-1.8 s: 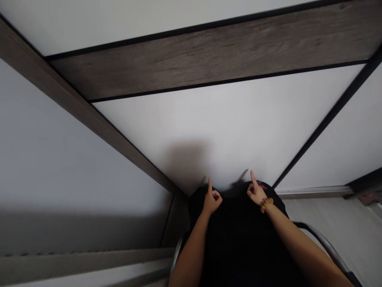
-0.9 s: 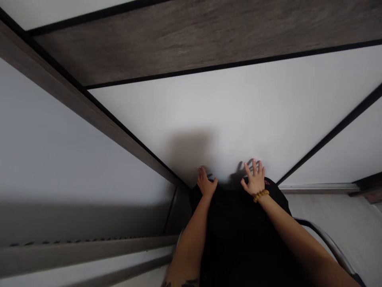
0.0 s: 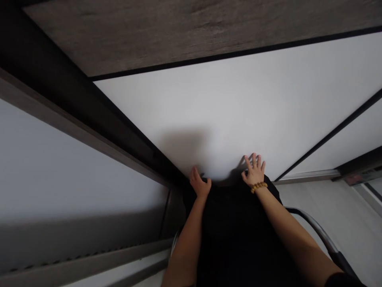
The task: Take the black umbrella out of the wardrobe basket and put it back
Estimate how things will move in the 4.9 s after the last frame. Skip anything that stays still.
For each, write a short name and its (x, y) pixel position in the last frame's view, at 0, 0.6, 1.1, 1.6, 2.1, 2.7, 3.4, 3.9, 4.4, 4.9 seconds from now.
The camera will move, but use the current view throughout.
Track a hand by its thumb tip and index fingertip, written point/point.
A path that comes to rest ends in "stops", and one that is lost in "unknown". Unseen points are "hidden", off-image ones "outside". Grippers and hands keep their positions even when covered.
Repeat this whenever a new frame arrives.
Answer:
white sliding wardrobe door with wood stripe: (242, 86) (253, 87) (262, 87) (281, 89) (288, 90) (300, 92) (307, 102) (317, 110) (333, 103) (333, 103)
black folded umbrella: hidden hidden hidden hidden hidden hidden hidden hidden (231, 203) (220, 162)
left hand: (205, 178)/(193, 167) (195, 176)/(184, 168) (199, 179)/(198, 166) (201, 179)/(202, 169) (201, 179)/(203, 171) (200, 179)/(202, 172) (203, 180)/(206, 174) (206, 179)/(209, 174) (224, 219)/(228, 193) (205, 170)/(208, 154)
right hand: (244, 172)/(245, 156) (242, 169)/(248, 154) (228, 175)/(224, 160) (233, 171)/(236, 156) (226, 172)/(224, 158) (233, 170)/(236, 156) (241, 166)/(249, 155) (247, 166)/(254, 159) (242, 171)/(247, 166) (244, 178)/(243, 172)

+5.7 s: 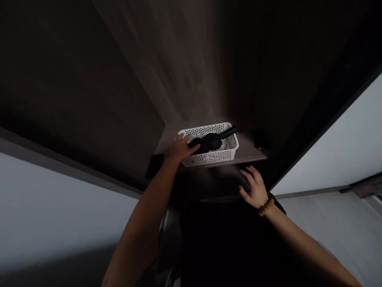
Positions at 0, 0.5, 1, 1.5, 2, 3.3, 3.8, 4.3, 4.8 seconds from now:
white sliding wardrobe door with wood stripe: (358, 140) (358, 140) (358, 140) (358, 140) (358, 140) outside (378, 123) (371, 105) outside
white perforated plastic basket: (208, 146) (201, 136) (197, 118) (195, 113) (186, 114) (201, 130) (201, 130) (201, 130) hidden
black folded umbrella: (211, 142) (199, 129) (195, 111) (192, 107) (181, 109) (203, 122) (203, 122) hidden hidden
left hand: (198, 146)/(190, 136) (187, 133)/(179, 127) (185, 112)/(179, 109) (179, 108)/(173, 104) (184, 144)/(180, 137) outside (329, 235)/(347, 197) (303, 222)/(334, 192) (323, 193)/(339, 161)
right hand: (240, 185)/(239, 170) (202, 132)/(209, 122) (195, 111)/(201, 106) (193, 107)/(199, 102) (181, 116)/(184, 107) (331, 220)/outside (363, 250)/outside (379, 188)/outside outside

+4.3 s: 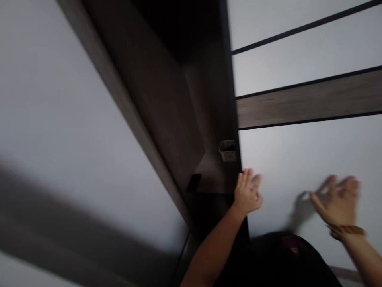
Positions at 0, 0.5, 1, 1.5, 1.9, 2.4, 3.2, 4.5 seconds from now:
white sliding wardrobe door with wood stripe: (319, 147) (368, 145) (346, 137) (329, 137) (339, 135) (336, 134) (336, 134) (333, 122)
left hand: (258, 196)/(263, 176) (277, 189)/(273, 167) (286, 192)/(277, 171) (288, 192)/(276, 173) (304, 200)/(293, 188) (297, 214)/(304, 225) (287, 220)/(315, 248) (292, 227)/(270, 204)
right hand: (311, 193)/(332, 175) (344, 198)/(376, 177) (375, 192)/outside outside outside outside (379, 234)/outside (349, 236)/(344, 210)

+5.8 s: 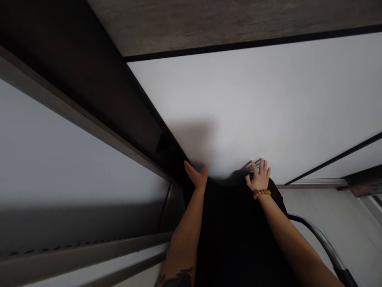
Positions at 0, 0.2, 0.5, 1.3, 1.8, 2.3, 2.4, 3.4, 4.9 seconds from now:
white sliding wardrobe door with wood stripe: (266, 84) (272, 85) (284, 85) (329, 83) (355, 83) (378, 82) outside (338, 125) (338, 125)
white perforated plastic basket: hidden hidden hidden (213, 101) (213, 101) (213, 101) (213, 101) (213, 101) (211, 115)
black folded umbrella: hidden hidden hidden (216, 96) (216, 96) (216, 96) (216, 96) (216, 96) (212, 110)
left hand: (204, 166)/(185, 161) (205, 169)/(190, 161) (207, 174)/(198, 162) (224, 182)/(222, 165) (220, 179)/(217, 165) (219, 180)/(220, 170) (219, 180)/(220, 170) (201, 129)/(199, 124) (198, 130)/(193, 130)
right hand: (248, 174)/(252, 160) (241, 177)/(243, 162) (235, 179)/(236, 164) (228, 183)/(225, 169) (236, 182)/(236, 165) (241, 178)/(249, 164) (243, 176)/(252, 163) (236, 132)/(241, 124) (229, 125)/(232, 123)

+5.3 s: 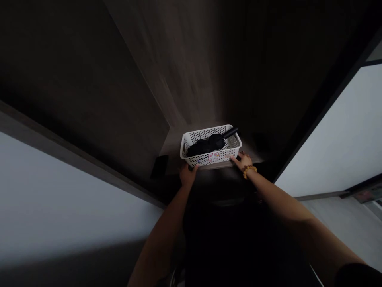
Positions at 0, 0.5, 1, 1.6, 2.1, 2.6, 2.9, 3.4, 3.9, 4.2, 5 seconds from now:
white sliding wardrobe door with wood stripe: (358, 124) (358, 124) (358, 124) (358, 124) (358, 124) outside outside outside (368, 106) (356, 106) (314, 111)
black folded umbrella: (212, 143) (211, 145) (205, 148) (204, 153) (240, 249) hidden hidden hidden hidden hidden hidden
left hand: (196, 165)/(191, 163) (195, 167)/(185, 162) (223, 211)/(223, 201) (211, 200)/(212, 192) (232, 268)/(236, 234) outside/(244, 250) outside/(244, 247) (269, 236)/(266, 205) (271, 206)/(257, 175) (260, 202)/(246, 176) (245, 195)/(235, 174)
right hand: (231, 157)/(233, 152) (236, 161)/(237, 157) (212, 151)/(206, 140) (215, 158)/(213, 143) (249, 262)/(240, 239) (286, 170)/(309, 154) (278, 168)/(294, 153) (261, 189)/(265, 172) (253, 196)/(258, 179) (280, 184)/(296, 168) (286, 189)/(299, 168)

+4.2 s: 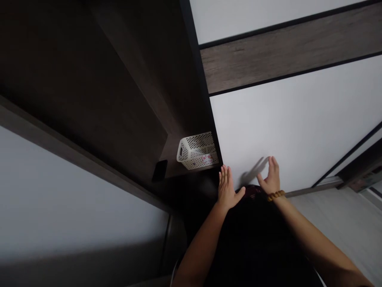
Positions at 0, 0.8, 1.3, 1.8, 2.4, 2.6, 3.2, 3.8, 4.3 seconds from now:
white sliding wardrobe door with wood stripe: (298, 104) (271, 110) (257, 110) (247, 111) (240, 107) (237, 108) (243, 97) stops
left hand: (242, 188)/(228, 167) (230, 185)/(219, 166) (214, 186)/(204, 170) (214, 192)/(205, 175) (212, 193)/(203, 177) (213, 193)/(202, 177) (224, 191)/(213, 178) (234, 198)/(222, 180) (225, 190)/(209, 180)
right hand: (258, 172)/(269, 157) (262, 175)/(270, 157) (283, 171)/(294, 153) (280, 176)/(287, 159) (277, 181)/(282, 163) (276, 181)/(282, 164) (278, 184)/(278, 164) (272, 191)/(270, 169) (270, 189)/(266, 173)

